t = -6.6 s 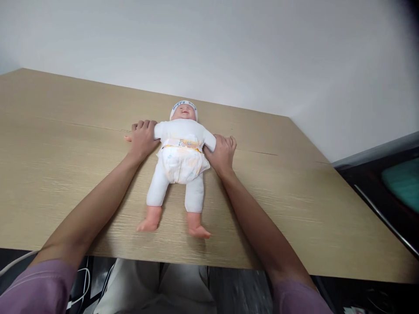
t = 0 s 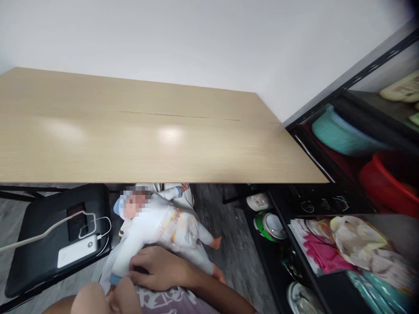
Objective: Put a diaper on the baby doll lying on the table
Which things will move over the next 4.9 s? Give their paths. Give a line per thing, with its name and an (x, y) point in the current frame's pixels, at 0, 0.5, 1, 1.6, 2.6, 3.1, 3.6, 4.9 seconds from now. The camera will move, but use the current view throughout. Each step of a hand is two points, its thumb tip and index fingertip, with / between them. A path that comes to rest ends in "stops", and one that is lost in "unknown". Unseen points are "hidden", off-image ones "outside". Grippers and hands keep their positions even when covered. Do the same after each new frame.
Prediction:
baby doll in white outfit: (162, 224) (165, 224) (164, 223) (165, 223) (165, 223) (157, 228) (151, 239) (155, 235)
white diaper with orange print: (183, 231) (183, 231) (183, 235) (185, 231) (204, 234) (193, 216) (184, 202) (182, 203)
right hand: (125, 288)/(139, 277) (156, 253)/(160, 258) (182, 216)/(179, 210) (180, 201)/(177, 198) (195, 242)/(201, 248) unknown

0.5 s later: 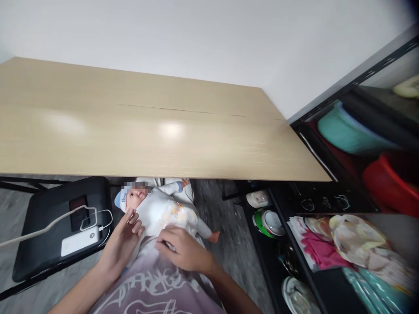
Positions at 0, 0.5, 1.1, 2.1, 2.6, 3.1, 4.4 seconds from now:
baby doll in white outfit: (165, 217) (164, 217) (165, 216) (165, 217) (157, 221) (151, 231) (155, 228)
white diaper with orange print: (181, 220) (182, 229) (184, 225) (203, 228) (193, 211) (184, 197) (182, 198)
left hand: (136, 209)/(133, 216) (165, 226)/(165, 231) (171, 221)/(171, 223) (189, 222)/(193, 210) (183, 222)/(190, 215) (168, 237)/(188, 227) (177, 244)/(190, 231)
right hand: (155, 245)/(159, 250) (182, 211)/(179, 204) (180, 196)/(177, 193) (194, 236)/(199, 241) unknown

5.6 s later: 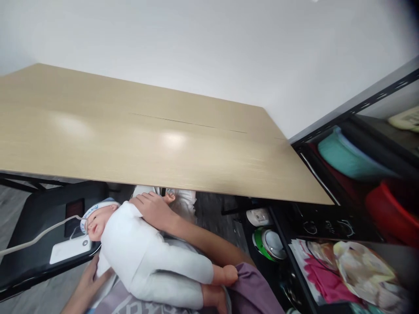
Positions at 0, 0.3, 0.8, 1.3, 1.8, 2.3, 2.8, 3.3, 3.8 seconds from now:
baby doll in white outfit: (141, 253) (162, 266) (183, 232) (176, 198) (174, 151) (175, 121) (176, 113) stops
left hand: (113, 261)/(109, 251) (120, 262)/(112, 240) (140, 208)/(141, 191) (142, 178)/(138, 168) (153, 145)/(145, 140) (158, 118)/(150, 116) (161, 112)/(152, 109) (151, 115)/(147, 105) (142, 117)/(142, 108)
right hand: (134, 207)/(133, 205) (174, 211)/(161, 200) (207, 206)/(207, 198) (207, 186)/(210, 180) (198, 153)/(204, 152) (193, 125)/(199, 124) (194, 118)/(201, 118) (199, 124)/(205, 115) (203, 126)/(209, 118)

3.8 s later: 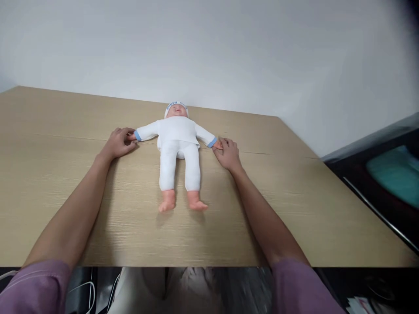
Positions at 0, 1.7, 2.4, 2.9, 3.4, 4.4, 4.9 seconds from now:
baby doll in white outfit: (179, 140) (181, 149) (181, 149) (181, 149) (181, 149) (178, 136) (174, 131)
white diaper with orange print: (193, 290) outside (181, 302) (183, 304) (182, 273) (188, 261) (181, 183)
right hand: (214, 149)/(219, 138) outside outside/(208, 292) (161, 262)/(169, 225) (160, 251)/(166, 217) (166, 217)/(166, 194) (163, 161)/(166, 149)

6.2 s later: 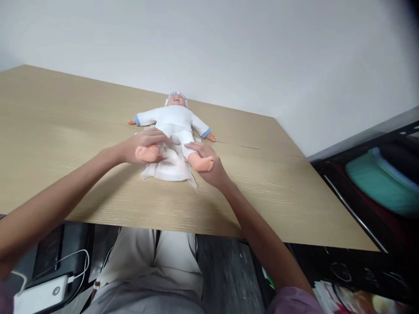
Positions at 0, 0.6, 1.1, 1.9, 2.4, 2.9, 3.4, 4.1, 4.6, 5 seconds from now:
baby doll in white outfit: (175, 127) (172, 127) (172, 145) stops
white diaper with orange print: (170, 163) (170, 163) (170, 158) (174, 130) (174, 135) (172, 152) (173, 157) stops
left hand: (165, 159)/(172, 150) (145, 165)/(162, 163) (159, 170)/(160, 165) (170, 108)/(166, 118) (168, 113)/(167, 124) (163, 129)/(155, 136) (194, 150)/(194, 142) (192, 157)/(192, 154) (191, 158)/(193, 141) (190, 158)/(193, 142)
right hand: (193, 160)/(185, 146) (202, 165)/(187, 164) (189, 173)/(179, 166) (185, 117)/(185, 124) (187, 123)/(187, 130) (195, 141)/(197, 139) (198, 157)/(202, 156) (204, 149)/(207, 156) (187, 140)/(190, 146) (192, 149)/(190, 147)

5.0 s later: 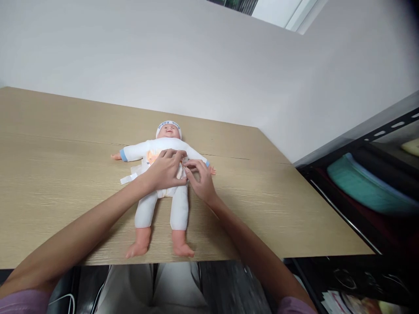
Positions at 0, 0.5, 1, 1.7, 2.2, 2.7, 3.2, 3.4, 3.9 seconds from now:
left hand: (186, 177)/(187, 160) (185, 175)/(187, 151) (148, 160)/(148, 159) (138, 177)/(125, 179) (147, 157)/(139, 161) (156, 149)/(151, 153) (156, 153)/(150, 159) stops
right hand: (186, 168)/(184, 166) (188, 175)/(178, 160) (182, 169)/(176, 159) (148, 162)/(152, 156) (147, 165)/(151, 147) (156, 154)/(153, 142) (157, 154)/(154, 147) (160, 154)/(154, 146) (170, 150)/(160, 145)

